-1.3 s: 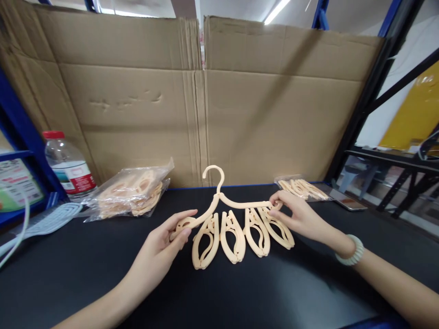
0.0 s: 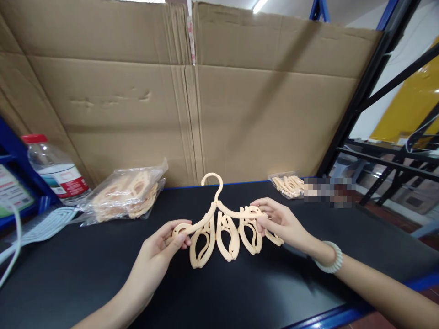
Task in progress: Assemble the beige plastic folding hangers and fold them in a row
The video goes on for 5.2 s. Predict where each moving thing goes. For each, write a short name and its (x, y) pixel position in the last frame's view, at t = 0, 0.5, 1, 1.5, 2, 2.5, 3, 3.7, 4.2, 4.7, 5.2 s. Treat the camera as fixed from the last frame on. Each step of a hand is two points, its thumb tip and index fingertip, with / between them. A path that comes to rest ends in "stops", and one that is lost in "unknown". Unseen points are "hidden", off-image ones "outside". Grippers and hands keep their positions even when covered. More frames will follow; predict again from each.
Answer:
beige folding hanger: (216, 205) (224, 261) (209, 260) (202, 264) (202, 267) (171, 239) (174, 239) (191, 198) (189, 195) stops
beige folding hanger: (202, 244) (202, 244) (202, 244) (202, 244) (202, 244) (202, 244) (202, 244) (208, 197) stops
beige folding hanger: (228, 238) (228, 238) (228, 238) (228, 238) (228, 238) (228, 238) (228, 238) (222, 198) (222, 193) stops
beige folding hanger: (250, 232) (250, 232) (250, 232) (250, 232) (250, 232) (250, 232) (250, 232) (238, 196) (238, 192) stops
beige folding hanger: (272, 232) (272, 232) (272, 232) (272, 232) (272, 232) (272, 232) (272, 232) (252, 194) (252, 189) stops
empty clear plastic bag: (127, 184) (127, 184) (127, 184) (127, 184) (127, 184) (127, 184) (127, 184) (127, 184) (114, 191) (209, 198) (227, 241)
left hand: (188, 230)/(189, 225) (202, 240)/(201, 232) (198, 248)/(199, 237) (200, 247)/(204, 237) (205, 253)/(208, 242) (176, 220)/(174, 215) (188, 257)/(191, 220) (207, 211)/(209, 200) (172, 182)/(169, 165) (210, 223)/(219, 223) (215, 229)/(220, 233)
right hand: (257, 220)/(251, 209) (250, 226)/(247, 216) (218, 255)/(211, 262) (211, 263)/(205, 279) (215, 265)/(214, 284) (249, 204)/(242, 208) (258, 220)/(248, 206) (234, 216)/(226, 200) (239, 205)/(233, 196) (256, 185)/(250, 185) (232, 254)/(219, 225)

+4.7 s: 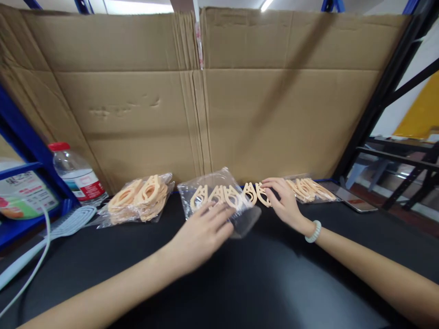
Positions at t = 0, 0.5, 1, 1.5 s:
beige folding hanger: (264, 194) (263, 195) (262, 195) (282, 212)
empty clear plastic bag: (218, 203) (238, 249) stops
left hand: (220, 230)/(230, 230) (226, 237)/(231, 241) (220, 278)/(239, 269) (219, 280)/(243, 277)
right hand: (267, 189)/(261, 190) (243, 263)/(229, 231) (269, 190)/(253, 187) (301, 215)/(291, 215)

